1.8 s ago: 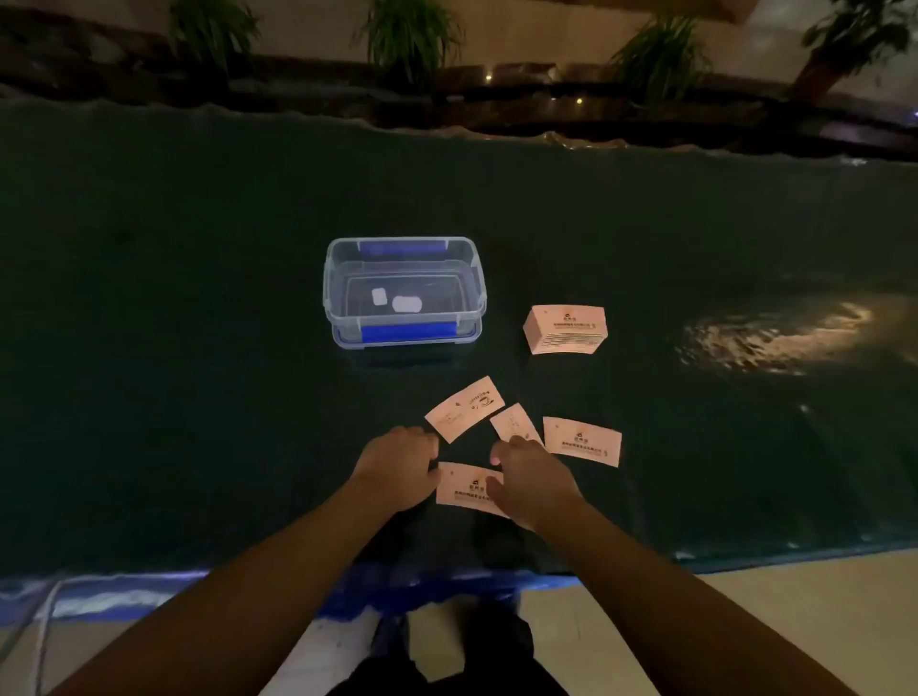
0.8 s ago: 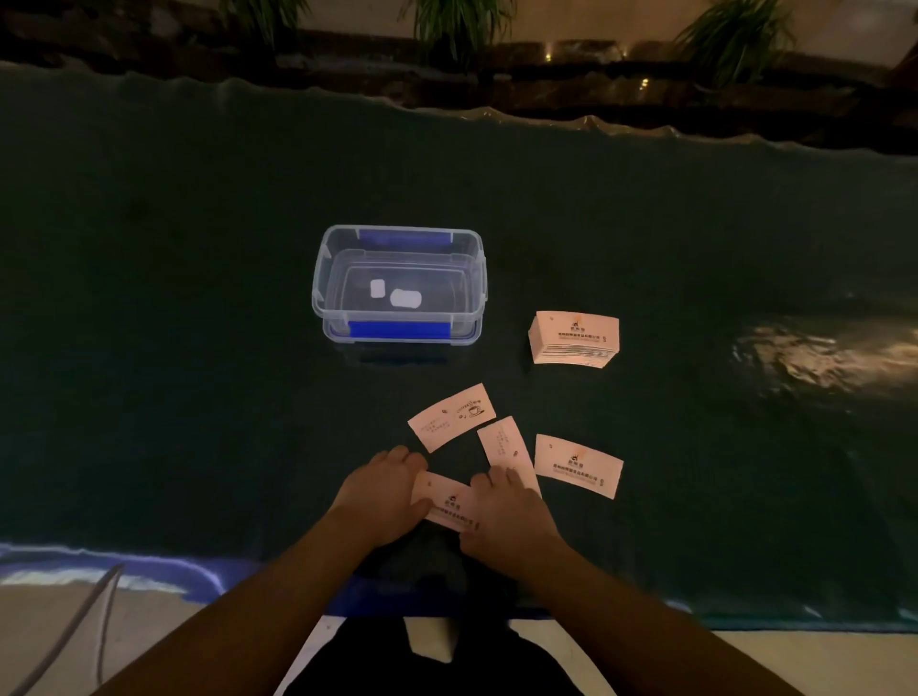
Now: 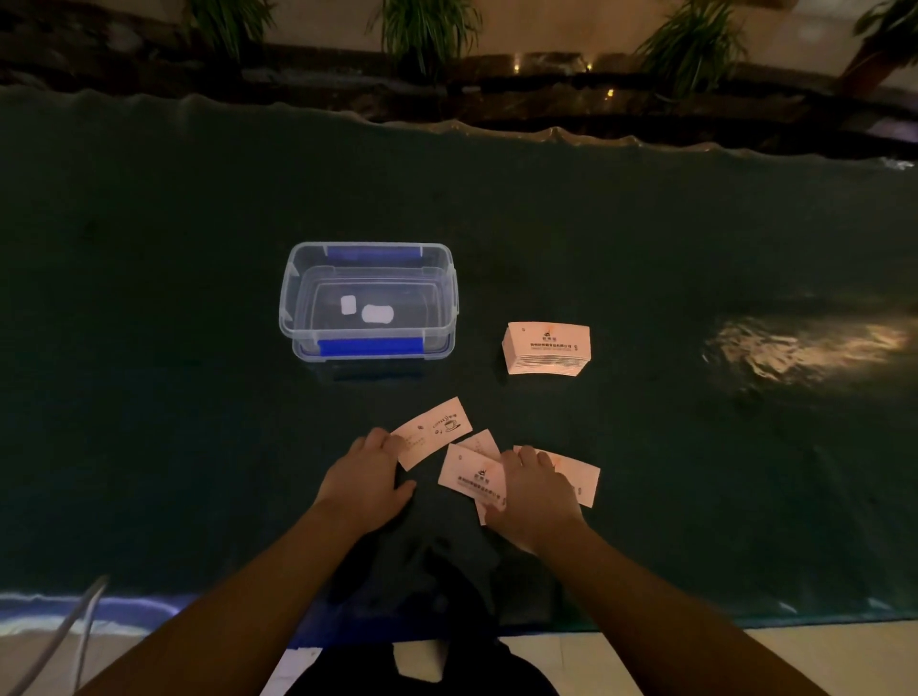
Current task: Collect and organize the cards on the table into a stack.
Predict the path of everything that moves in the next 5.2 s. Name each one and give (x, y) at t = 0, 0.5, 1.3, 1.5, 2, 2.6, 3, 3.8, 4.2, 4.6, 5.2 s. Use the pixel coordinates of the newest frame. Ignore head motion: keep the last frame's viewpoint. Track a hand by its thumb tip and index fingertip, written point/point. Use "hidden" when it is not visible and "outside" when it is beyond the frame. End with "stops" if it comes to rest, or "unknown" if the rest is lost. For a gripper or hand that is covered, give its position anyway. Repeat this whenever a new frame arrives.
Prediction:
pink printed card: (478, 475) (472, 477) (472, 492) (467, 496) (447, 463) (425, 444) (435, 444) (438, 443) (432, 446) (416, 455) hidden
pink printed card: (482, 445) (481, 445) (462, 459) (453, 464) (430, 433) (407, 423) (412, 424) hidden hidden hidden hidden
pink printed card: (430, 432) (431, 432) (434, 432) (434, 433) (419, 426) (405, 420) (413, 421) hidden hidden hidden hidden
pink printed card: (569, 476) (569, 476) (569, 476) (569, 476) (569, 476) (569, 476) (569, 476) (545, 469) (515, 447) (435, 430) (422, 437)
left hand: (416, 483)/(405, 435) (416, 480)/(396, 421) (411, 468)/(401, 413) (408, 469)/(403, 412) (401, 467)/(400, 409) (395, 459)/(391, 407) (405, 462)/(396, 412) (439, 484)/(414, 398) (421, 480)/(398, 402) (403, 492)/(366, 409) (400, 502)/(361, 412)
right hand: (480, 512)/(502, 455) (470, 511)/(502, 455) (471, 530)/(495, 467) (470, 533)/(488, 468) (456, 494)/(466, 426) (443, 470)/(438, 409) (457, 472)/(455, 414) (548, 506)/(549, 439) (517, 491)/(520, 428) (448, 469)/(443, 409) (446, 473)/(444, 412)

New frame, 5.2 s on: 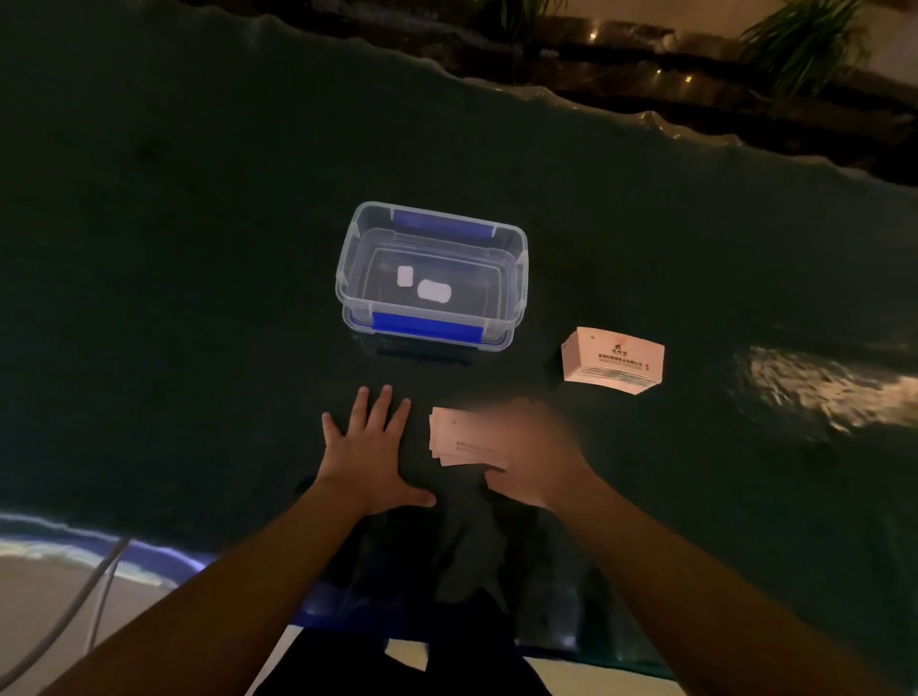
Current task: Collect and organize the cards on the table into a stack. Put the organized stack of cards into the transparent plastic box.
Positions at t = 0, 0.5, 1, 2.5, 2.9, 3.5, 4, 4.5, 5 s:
pink printed card: (472, 436) (489, 435) (490, 433) (509, 425) (540, 413) (623, 387) (663, 354) (668, 339) (669, 341)
left hand: (434, 497)/(404, 394) (454, 478)/(439, 387) (469, 470)/(432, 400) (452, 409)/(456, 402) (479, 395)/(488, 386) (539, 366)/(546, 357) (577, 337)/(584, 332) (585, 327)/(584, 323) (590, 331)/(569, 314)
right hand: (486, 475)/(491, 409) (507, 478)/(522, 407) (501, 476)/(519, 412) (531, 441)/(531, 415) (554, 431)/(556, 406) (621, 405)/(622, 382) (661, 374)/(661, 349) (667, 362)/(667, 336) (662, 356)/(670, 331)

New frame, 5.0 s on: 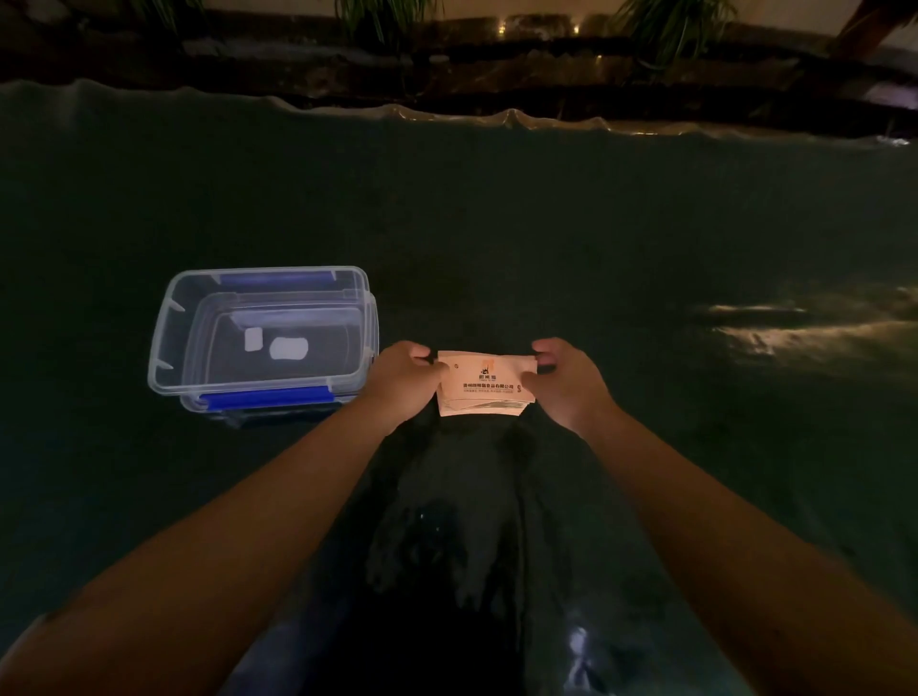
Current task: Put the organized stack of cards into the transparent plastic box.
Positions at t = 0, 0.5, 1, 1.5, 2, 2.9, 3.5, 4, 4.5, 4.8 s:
thick stack of pink cards: (485, 406) (486, 381) stops
left hand: (446, 364)/(429, 347) (470, 416)/(446, 338) (463, 418)/(450, 346) (457, 407)/(448, 349) (456, 411)/(448, 356) (469, 440)/(451, 373) (471, 444)/(458, 369) (471, 376)/(420, 371) (446, 355)/(429, 372) (449, 362)/(445, 376)
right hand: (528, 375)/(537, 344) (509, 409)/(530, 343) (516, 416)/(522, 353) (517, 410)/(518, 359) (520, 415)/(517, 365) (518, 435)/(517, 370) (515, 436)/(510, 374) (502, 422)/(548, 375) (528, 364)/(518, 379) (519, 371)/(512, 387)

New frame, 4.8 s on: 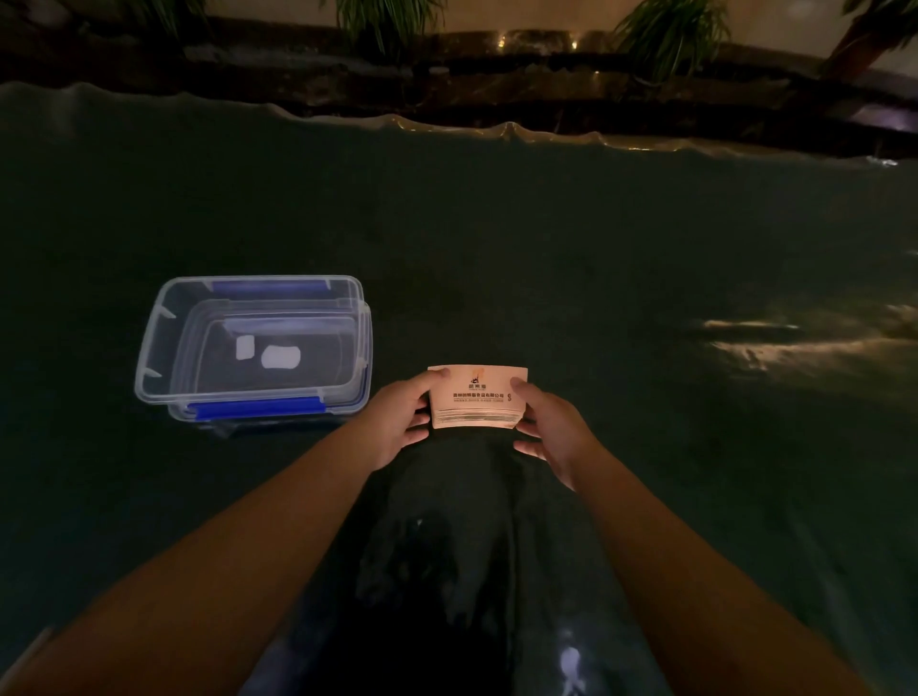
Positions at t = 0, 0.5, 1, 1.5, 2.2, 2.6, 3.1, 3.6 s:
thick stack of pink cards: (478, 396) (478, 396) (478, 396) (469, 404) (419, 341) (304, 304) (258, 314) (271, 337)
left hand: (444, 374)/(438, 388) (444, 379)/(441, 388) (445, 385)/(445, 394) (433, 391)/(432, 400) (375, 338)/(373, 347) (244, 295)/(262, 298) (207, 304)/(222, 303) (229, 322)/(239, 321)
right hand: (514, 384)/(507, 400) (510, 390)/(504, 404) (510, 392)/(501, 404) (501, 401)/(492, 411) (459, 324)/(441, 334) (342, 300)/(332, 308) (285, 305)/(286, 312) (294, 326)/(299, 328)

